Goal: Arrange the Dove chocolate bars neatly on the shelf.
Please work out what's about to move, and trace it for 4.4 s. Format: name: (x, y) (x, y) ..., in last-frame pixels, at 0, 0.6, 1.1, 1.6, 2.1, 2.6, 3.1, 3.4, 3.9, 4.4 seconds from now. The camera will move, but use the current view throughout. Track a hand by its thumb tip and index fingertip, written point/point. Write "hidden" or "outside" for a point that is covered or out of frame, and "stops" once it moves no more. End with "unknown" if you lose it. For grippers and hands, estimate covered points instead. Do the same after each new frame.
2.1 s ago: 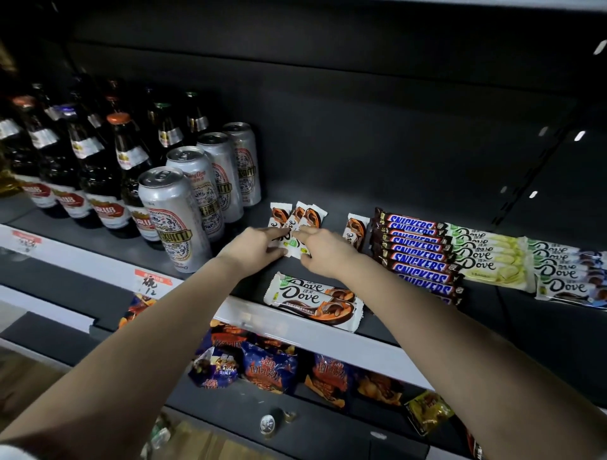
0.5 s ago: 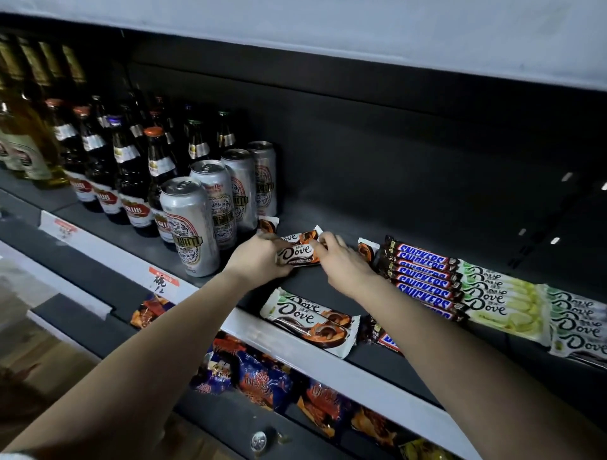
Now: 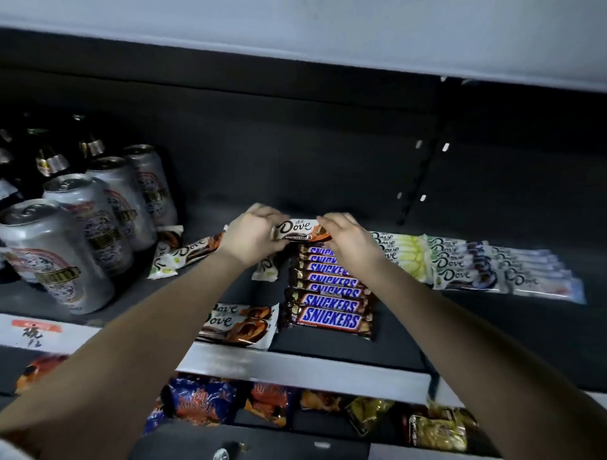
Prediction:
white and brown Dove chocolate bar: (303, 230) (463, 252) (570, 306) outside (598, 287) (564, 262) (572, 263) (593, 265) stops
left hand: (287, 239)/(287, 213) (451, 261)/(449, 233) (561, 314)/(561, 285) outside (586, 291)/(554, 256) (578, 286)/(545, 252) (578, 287)/(545, 253) (582, 287)/(551, 254) (518, 278)/(496, 245) (375, 271)/(349, 241)
right hand: (332, 237)/(319, 209) (495, 267)/(486, 238) (606, 322)/(594, 293) outside outside outside/(589, 249) (604, 273)/(588, 258) outside/(592, 274) (548, 274)/(533, 262) (397, 268)/(389, 251)

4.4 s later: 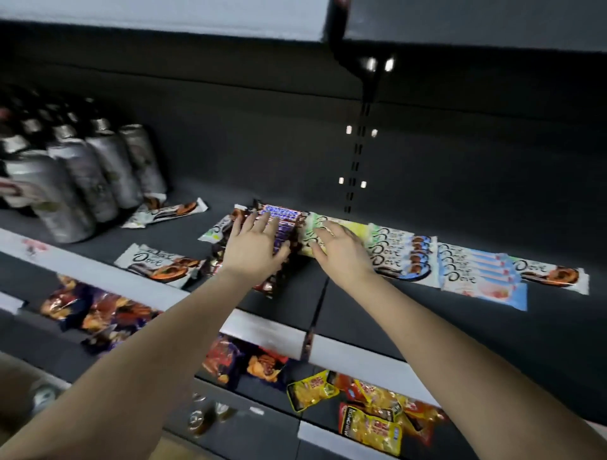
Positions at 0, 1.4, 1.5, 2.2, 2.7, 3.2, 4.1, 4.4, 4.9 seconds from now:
white and brown Dove chocolate bar: (169, 213) (180, 212) (180, 214) (176, 194) (306, 216) (446, 260) (581, 325) (566, 300) (541, 277)
left hand: (287, 239)/(275, 213) (158, 218)/(162, 202) (154, 220)/(160, 199) (144, 199)/(154, 181) (279, 221)/(285, 208) (416, 268)/(425, 242) (538, 330)/(558, 314) (547, 303)/(526, 264) (527, 294)/(507, 257)
right hand: (312, 241)/(315, 228) (173, 218)/(175, 199) (175, 220)/(176, 202) (195, 206)/(177, 175) (337, 246)/(320, 210) (481, 303)/(468, 260) outside/(606, 323) outside/(593, 296) (580, 299)/(559, 269)

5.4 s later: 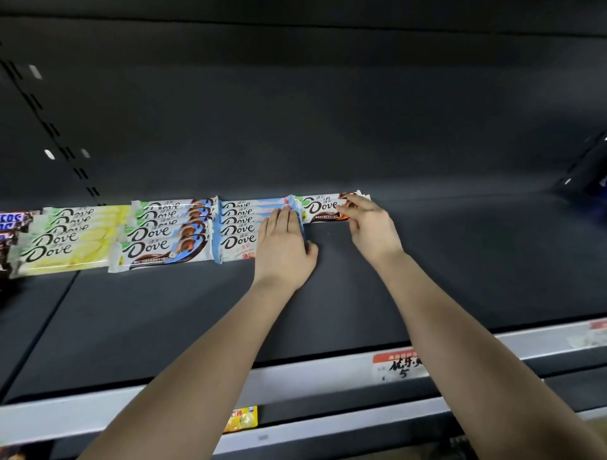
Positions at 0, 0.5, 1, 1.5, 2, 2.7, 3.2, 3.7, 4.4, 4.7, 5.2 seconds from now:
white and brown Dove chocolate bar: outside outside outside outside outside outside outside outside outside outside (198, 219)
left hand: (308, 235)/(289, 201) (308, 236)/(288, 203) (297, 234)/(286, 200) (75, 238)/(58, 195) outside outside outside outside outside outside (166, 247)/(170, 213)
right hand: (356, 217)/(339, 204) (345, 218)/(338, 206) (311, 208)/(310, 184) (103, 216)/(97, 194) outside outside outside outside outside (35, 240)/outside (245, 255)/(214, 210)

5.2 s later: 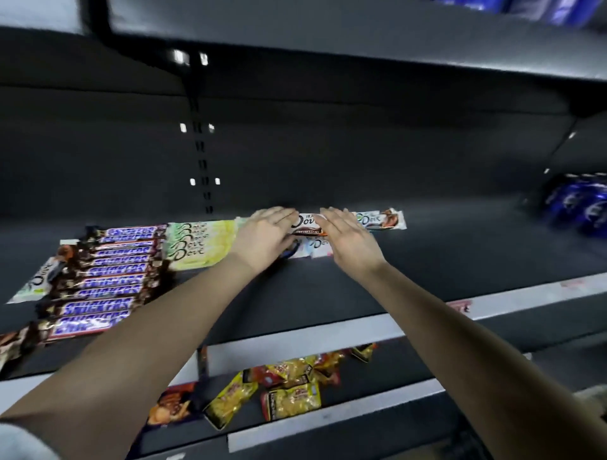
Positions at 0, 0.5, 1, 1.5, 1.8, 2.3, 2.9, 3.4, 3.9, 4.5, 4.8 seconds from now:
white and brown Dove chocolate bar: (309, 224) (389, 255) (399, 245) (383, 230) (382, 228) (377, 226) (376, 226) (377, 226) (383, 225) stops
left hand: (287, 244)/(290, 220) (367, 273)/(373, 253) (386, 246)/(370, 223) (378, 248)/(356, 223) (378, 249)/(356, 222) (378, 248)/(356, 222) (378, 248)/(356, 222) (378, 247)/(355, 220) (333, 234)/(316, 207) (129, 251)/(102, 219) (12, 290)/outside
right hand: (341, 248)/(321, 218) (416, 266)/(396, 242) (429, 260)/(405, 233) (405, 242)/(382, 218) (401, 239)/(379, 215) (394, 233)/(376, 217) (394, 231)/(378, 216) (393, 232)/(379, 215) (350, 221)/(347, 199) (150, 238)/(147, 210) (40, 265)/(35, 234)

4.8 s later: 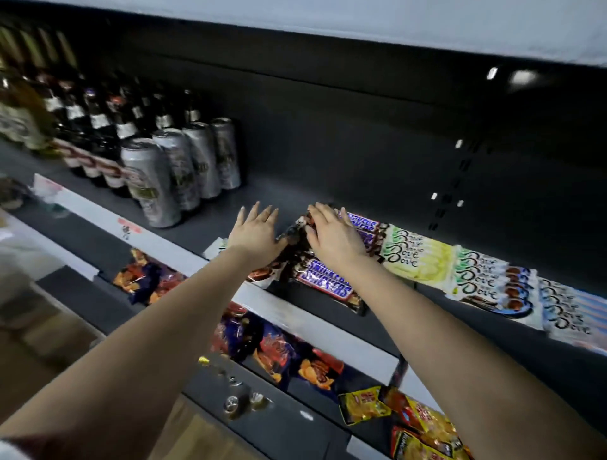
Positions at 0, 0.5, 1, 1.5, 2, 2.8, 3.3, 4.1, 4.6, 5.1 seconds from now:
white and brown Dove chocolate bar: (251, 268) (227, 257) (227, 254) (233, 238) (228, 233) (360, 230) (522, 295) outside outside outside
left hand: (286, 233)/(275, 204) (228, 255)/(238, 236) (225, 255)/(228, 237) (225, 238)/(228, 222) (218, 244)/(224, 214) (340, 234)/(348, 211) (480, 289)/(498, 265) outside outside outside
right hand: (309, 224)/(312, 200) (231, 260)/(235, 239) (232, 257)/(234, 240) (254, 248)/(252, 221) (264, 243)/(260, 218) (395, 257)/(394, 217) (549, 326)/(557, 291) outside outside outside

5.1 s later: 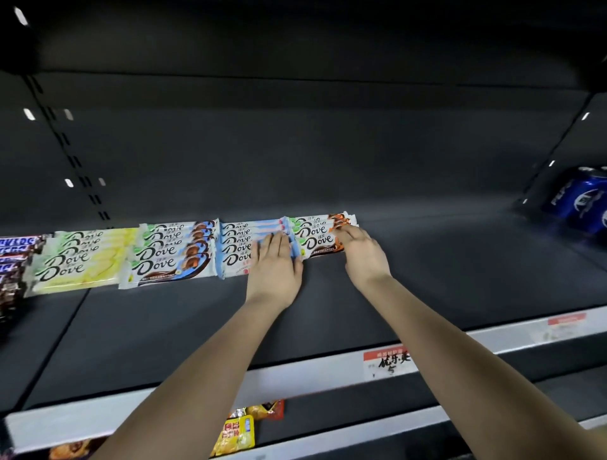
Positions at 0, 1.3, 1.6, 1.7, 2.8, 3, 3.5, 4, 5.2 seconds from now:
white and brown Dove chocolate bar: outside outside outside outside outside outside outside outside (283, 272)
left hand: (297, 251)/(282, 228) (268, 260)/(257, 232) (155, 264)/(142, 235) (102, 273)/(89, 241) outside outside outside outside (252, 285)/(262, 251)
right hand: (357, 253)/(334, 223) (304, 255)/(298, 234) (190, 259)/(185, 239) (137, 268)/(132, 248) outside outside outside outside (309, 289)/(292, 255)

